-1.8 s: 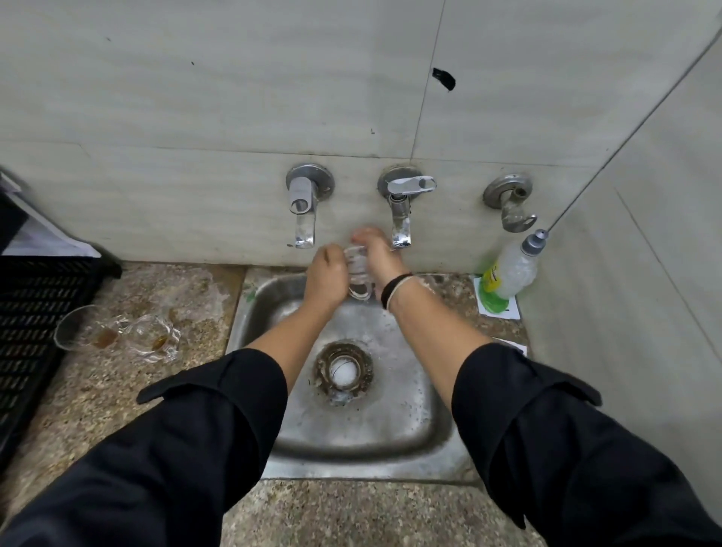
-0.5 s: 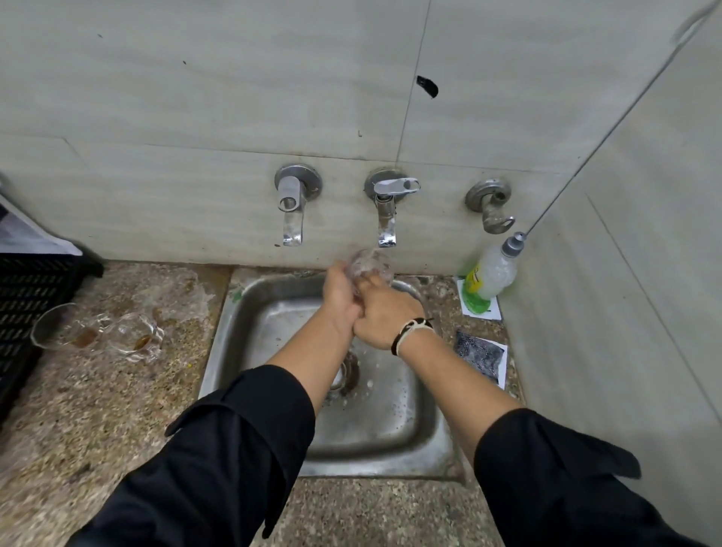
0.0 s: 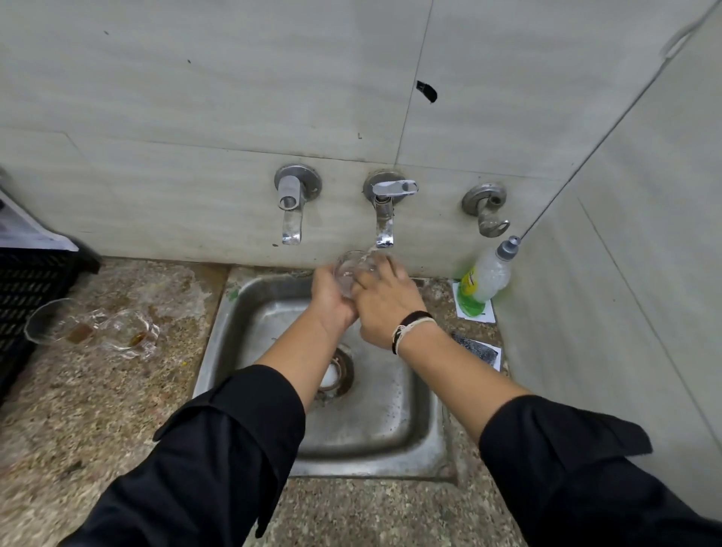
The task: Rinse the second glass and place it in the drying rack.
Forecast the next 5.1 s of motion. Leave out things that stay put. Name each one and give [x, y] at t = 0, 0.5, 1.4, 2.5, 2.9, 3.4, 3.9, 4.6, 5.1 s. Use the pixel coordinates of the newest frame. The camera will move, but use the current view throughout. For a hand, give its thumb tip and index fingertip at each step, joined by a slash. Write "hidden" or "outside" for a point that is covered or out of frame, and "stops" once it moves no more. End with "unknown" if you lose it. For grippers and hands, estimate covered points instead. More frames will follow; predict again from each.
clear glass cup: [355, 271] [337, 262] [365, 279] [363, 274] [369, 273] [364, 277] [369, 266] [359, 267] [366, 267]
left hand: [341, 268]/[367, 263] [336, 269]/[359, 261] [353, 293]/[358, 288] [353, 257]/[370, 262] [357, 259]/[369, 261] [353, 264]/[367, 266] [351, 260]/[367, 259] [340, 259]/[373, 269] unknown
right hand: [367, 309]/[358, 285] [355, 301]/[354, 295] [357, 327]/[354, 317] [375, 295]/[369, 286] [374, 311]/[364, 286] [382, 317]/[362, 289] [359, 312]/[361, 292] [345, 288]/[342, 299] [319, 259]/[318, 280]

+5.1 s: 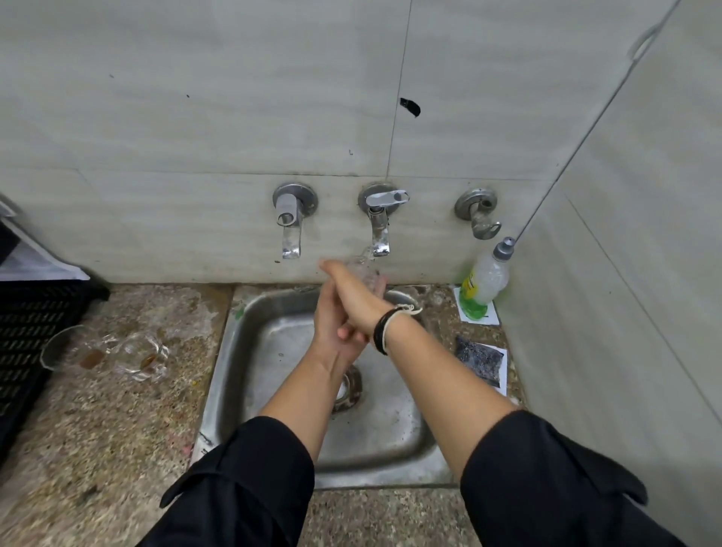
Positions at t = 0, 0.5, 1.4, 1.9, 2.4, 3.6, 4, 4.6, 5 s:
right hand: [319, 270]/[318, 291] [357, 284]/[353, 293] [357, 327]/[356, 307] unknown

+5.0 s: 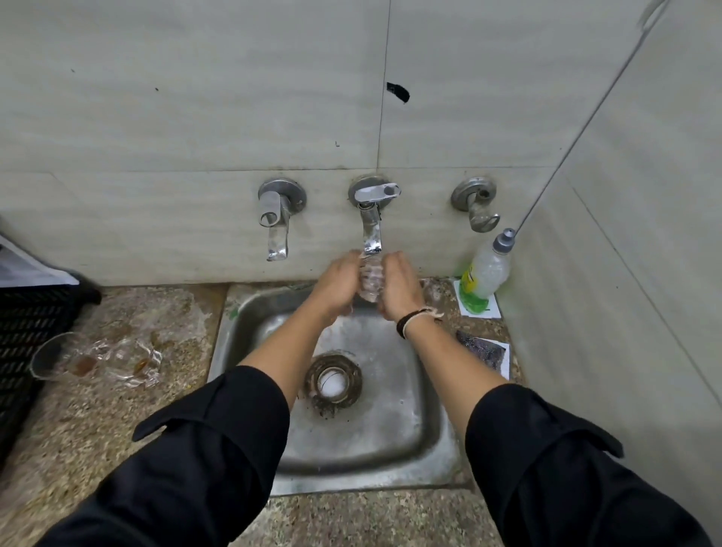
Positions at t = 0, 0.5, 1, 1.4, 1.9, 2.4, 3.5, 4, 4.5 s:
clear glass cup: [371, 277] [374, 279] [354, 293] [352, 275] [356, 263] [346, 262] [354, 285] [361, 280] [345, 283]
left hand: [354, 253]/[363, 273] [355, 262]/[354, 264] [346, 263]/[347, 279] [329, 242]/[341, 274] [337, 262]/[350, 264] [343, 268]/[339, 267] [354, 269]/[355, 274] [353, 281]/[363, 290] [334, 261]/[324, 281]
right hand: [390, 256]/[383, 273] [391, 261]/[364, 275] [341, 322]/[348, 296] [351, 261]/[347, 262] [361, 253]/[356, 267] [344, 257]/[349, 275] [364, 271]/[371, 274] [375, 275]/[381, 277] [361, 278]/[358, 288]

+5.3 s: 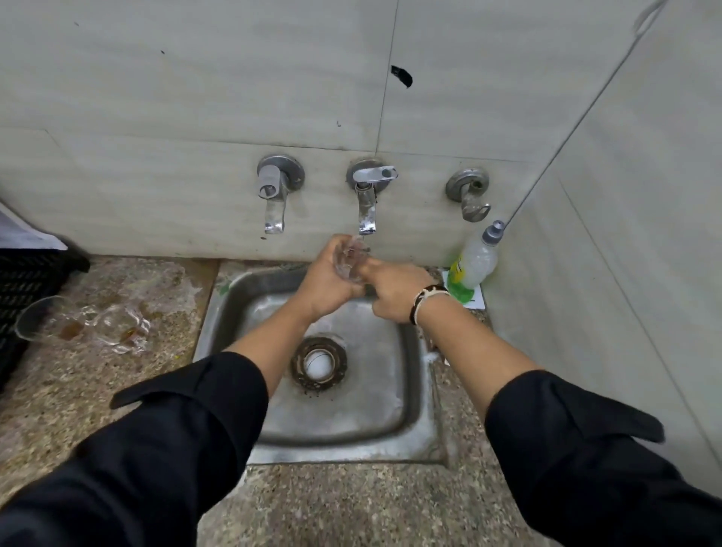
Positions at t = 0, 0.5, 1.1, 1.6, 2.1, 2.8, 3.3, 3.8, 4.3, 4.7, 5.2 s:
clear glass cup: [352, 259] [355, 251] [348, 247] [344, 253] [339, 294] [301, 310] [265, 379] outside outside outside outside
left hand: [363, 290]/[353, 252] [364, 281]/[356, 245] [368, 262]/[341, 235] [368, 263]/[341, 235] [312, 265]/[339, 267] [298, 282]/[313, 287] [182, 291]/[189, 292] outside outside outside outside
right hand: [371, 298]/[348, 269] [369, 290]/[349, 268] [406, 234]/[403, 197] [377, 240]/[368, 231] [358, 284]/[349, 281] [309, 266]/[337, 229] [285, 306]/[307, 247] outside outside outside outside

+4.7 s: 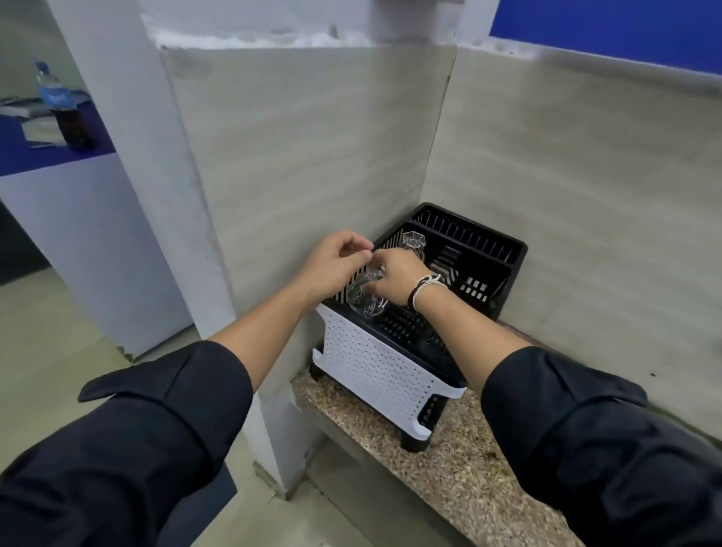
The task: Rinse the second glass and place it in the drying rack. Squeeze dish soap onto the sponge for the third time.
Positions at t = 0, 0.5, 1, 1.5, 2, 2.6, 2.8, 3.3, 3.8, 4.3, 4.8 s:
clear glass cup: [367, 292] [359, 296] [380, 301] hidden hidden hidden hidden hidden hidden hidden hidden
left hand: [366, 255]/[370, 250] [378, 246]/[383, 243] [545, 282]/[550, 281] outside outside outside outside outside outside outside outside
right hand: [364, 286]/[371, 267] [365, 294]/[374, 274] [596, 320]/[589, 314] outside outside outside outside outside outside outside outside

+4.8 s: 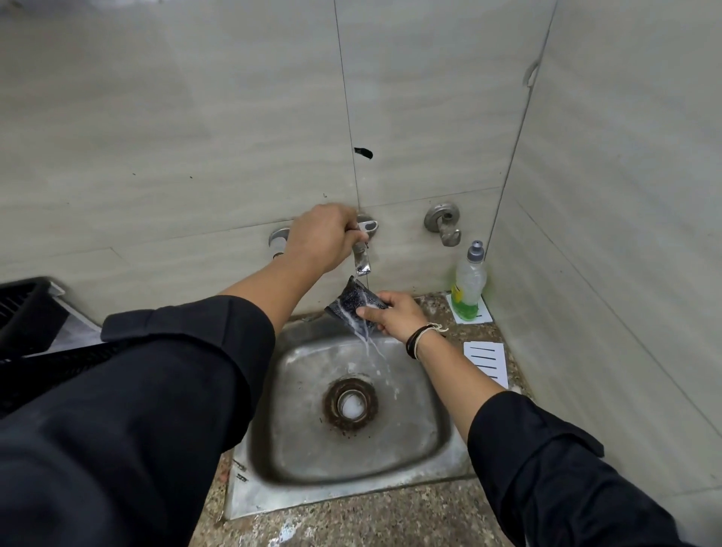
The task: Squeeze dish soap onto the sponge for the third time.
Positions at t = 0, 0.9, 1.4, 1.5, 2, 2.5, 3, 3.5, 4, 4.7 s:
chrome tap lever: [365, 227] [366, 223] [365, 223] [365, 224] [365, 224] [365, 223] [365, 224] [366, 224] [361, 225] [351, 237]
dark grey scouring sponge: [355, 307] [369, 302] [365, 294] [359, 302] [353, 300] [343, 296] [337, 289] [343, 287] [363, 298] [391, 316]
left hand: [366, 231]/[353, 231] [366, 231]/[352, 233] [364, 230]/[352, 230] [365, 230]/[352, 229] [360, 231]/[353, 231] [359, 230]/[352, 231] [355, 231]/[353, 234] [352, 232]/[353, 233] [359, 251]/[370, 232] [386, 313]/[391, 315]
right hand: [361, 312]/[365, 309] [372, 310]/[375, 306] [368, 300]/[371, 301] [364, 305]/[367, 305] [351, 301]/[354, 296] [336, 295]/[345, 290] [342, 288]/[348, 283] [350, 286]/[349, 281] [369, 305]/[366, 299] [430, 310]/[434, 313]

